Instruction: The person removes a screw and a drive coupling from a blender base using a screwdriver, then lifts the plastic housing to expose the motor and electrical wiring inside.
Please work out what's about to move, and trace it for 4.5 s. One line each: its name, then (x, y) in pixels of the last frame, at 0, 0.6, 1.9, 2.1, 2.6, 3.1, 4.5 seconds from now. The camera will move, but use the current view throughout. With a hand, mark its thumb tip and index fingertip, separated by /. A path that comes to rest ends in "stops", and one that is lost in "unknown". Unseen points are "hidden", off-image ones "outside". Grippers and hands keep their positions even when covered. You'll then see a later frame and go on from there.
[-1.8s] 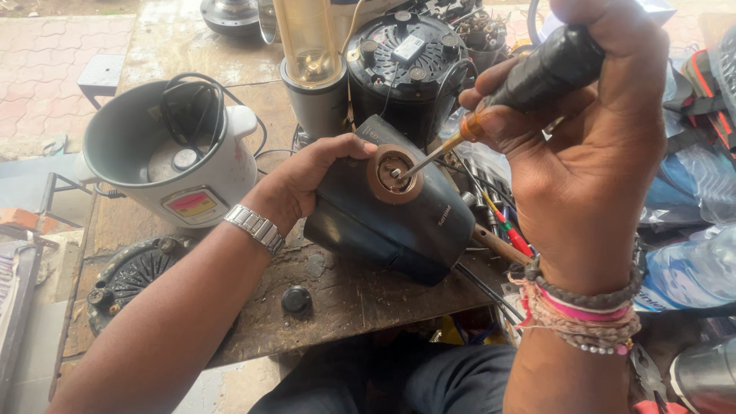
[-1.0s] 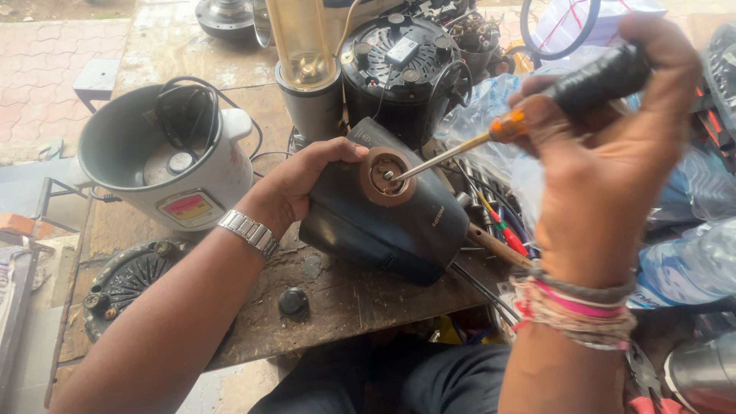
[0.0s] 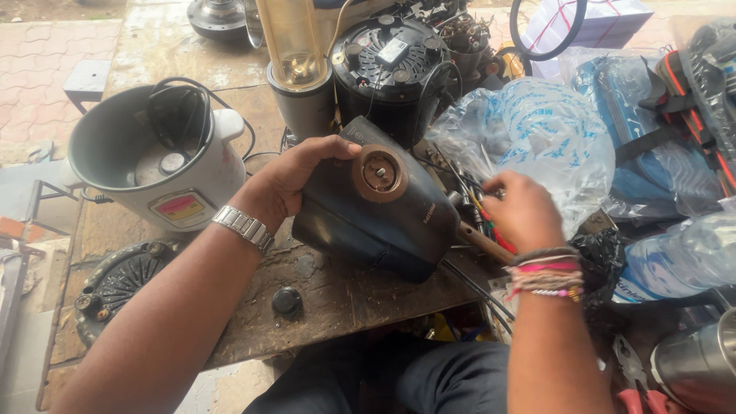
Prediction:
round black knob: (286, 301) (286, 301) (447, 156) (413, 161) (380, 171) stops
right hand: (489, 201)/(489, 191) (306, 296)/(314, 287) (475, 154)/(445, 144) (424, 169)/(419, 144) (379, 183)/(385, 149) (376, 191)/(379, 155) (376, 202)/(378, 158)

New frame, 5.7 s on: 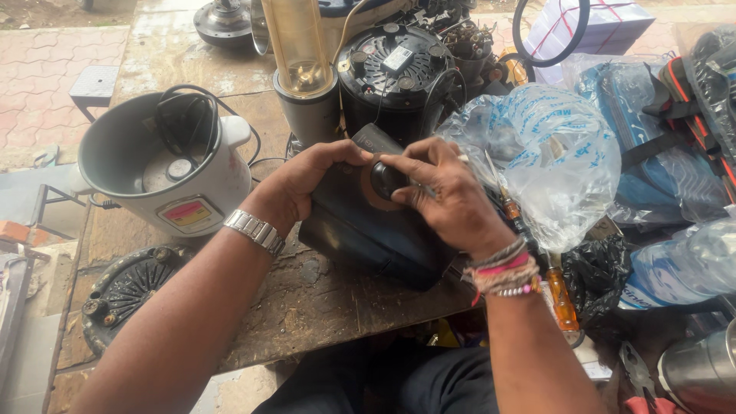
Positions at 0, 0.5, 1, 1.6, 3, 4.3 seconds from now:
black blender base with copper ring: (378, 210) (380, 210) (381, 208) (380, 211) (391, 228) (402, 222)
round black knob: (388, 178) (388, 178) (389, 178) (388, 180) (410, 240) hidden
left hand: (361, 153)/(375, 164) (361, 153)/(375, 164) (361, 151)/(373, 164) (372, 158)/(377, 162) (413, 227)/(411, 212) (359, 249)/(340, 194)
right hand: (393, 199)/(381, 158) (405, 197)/(381, 161) (428, 169)/(416, 153) (424, 181)/(430, 168) (466, 155)/(439, 146) (521, 168)/(502, 157)

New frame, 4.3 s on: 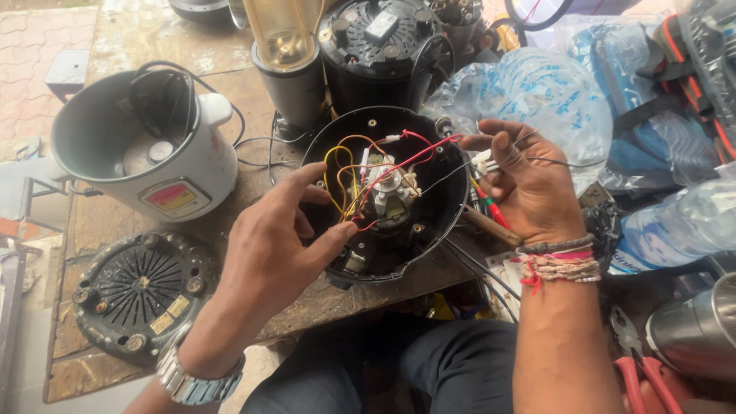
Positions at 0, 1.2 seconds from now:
left hand: (343, 226)/(321, 172) (448, 168)/(446, 130)
right hand: (504, 138)/(486, 129) (419, 182)/(422, 161)

